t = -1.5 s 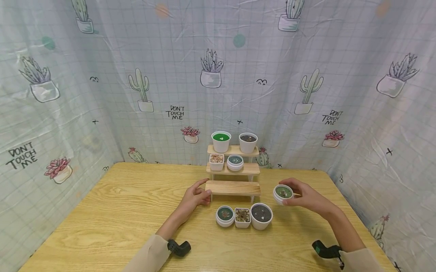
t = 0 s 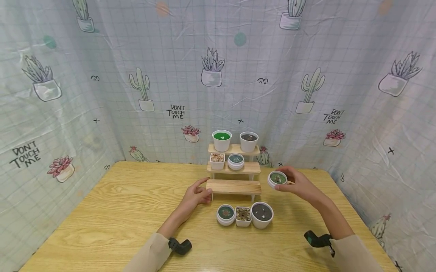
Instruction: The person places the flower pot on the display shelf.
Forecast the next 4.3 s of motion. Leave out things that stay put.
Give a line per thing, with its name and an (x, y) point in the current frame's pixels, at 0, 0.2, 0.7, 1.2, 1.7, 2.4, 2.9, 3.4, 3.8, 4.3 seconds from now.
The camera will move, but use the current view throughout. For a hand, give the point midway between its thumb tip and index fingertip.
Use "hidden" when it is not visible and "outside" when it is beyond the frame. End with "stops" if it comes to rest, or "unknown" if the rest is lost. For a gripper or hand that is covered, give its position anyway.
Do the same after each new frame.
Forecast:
small round white pot with green top: (278, 180) (276, 177) (273, 173) (271, 170) (269, 168) (266, 166) (262, 165) (258, 162) (255, 162) (253, 162)
right hand: (275, 179) (273, 176) (270, 172) (268, 169) (266, 167) (263, 165) (259, 163) (256, 161) (254, 161) (252, 161)

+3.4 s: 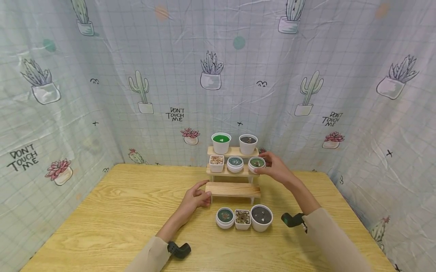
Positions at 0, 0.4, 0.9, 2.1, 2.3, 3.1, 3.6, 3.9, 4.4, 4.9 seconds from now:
right hand: (256, 163) (253, 163) (251, 163) (252, 162) (253, 162) (268, 177) (264, 194) (262, 201) (261, 207) (260, 212)

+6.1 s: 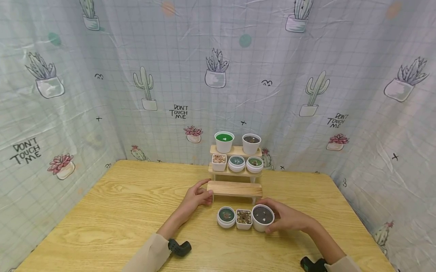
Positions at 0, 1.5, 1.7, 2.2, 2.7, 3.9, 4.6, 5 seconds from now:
large round white pot with dark gray top: (263, 217) (265, 210) (265, 209) (263, 204) (260, 199) (239, 183) (228, 182) (222, 181)
right hand: (259, 218) (261, 209) (261, 208) (259, 203) (255, 199) (235, 183) (224, 182) (220, 181)

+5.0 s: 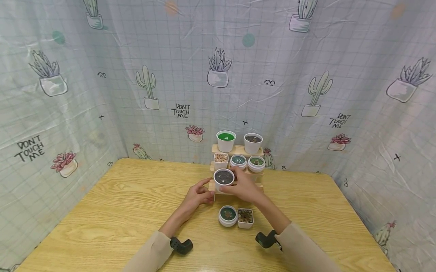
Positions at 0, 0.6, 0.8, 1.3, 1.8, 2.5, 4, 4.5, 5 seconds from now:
right hand: (221, 180) (218, 180) (218, 180) (218, 180) (219, 180) (221, 181) (244, 210) (243, 213) (243, 214)

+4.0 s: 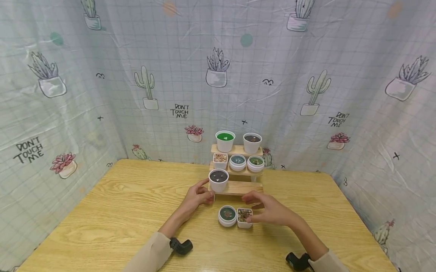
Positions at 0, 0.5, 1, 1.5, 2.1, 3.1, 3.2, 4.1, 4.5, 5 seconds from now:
square white pot with brown pebbles: (245, 218) (245, 218) (245, 217) (245, 217) (245, 218) (245, 217) (245, 216) (247, 211) (248, 205) (246, 194)
right hand: (243, 209) (242, 212) (242, 214) (242, 216) (242, 219) (242, 218) (241, 217) (243, 212) (244, 206) (243, 193)

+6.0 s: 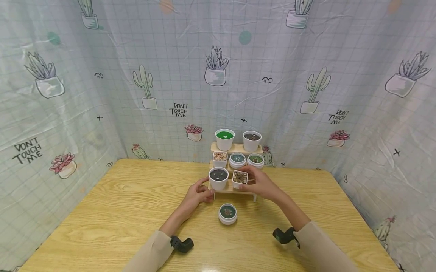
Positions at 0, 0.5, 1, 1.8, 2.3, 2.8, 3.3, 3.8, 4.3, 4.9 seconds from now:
right hand: (238, 179) (237, 180) (237, 180) (238, 180) (238, 179) (239, 179) (239, 179) (244, 182) (249, 193) (239, 206)

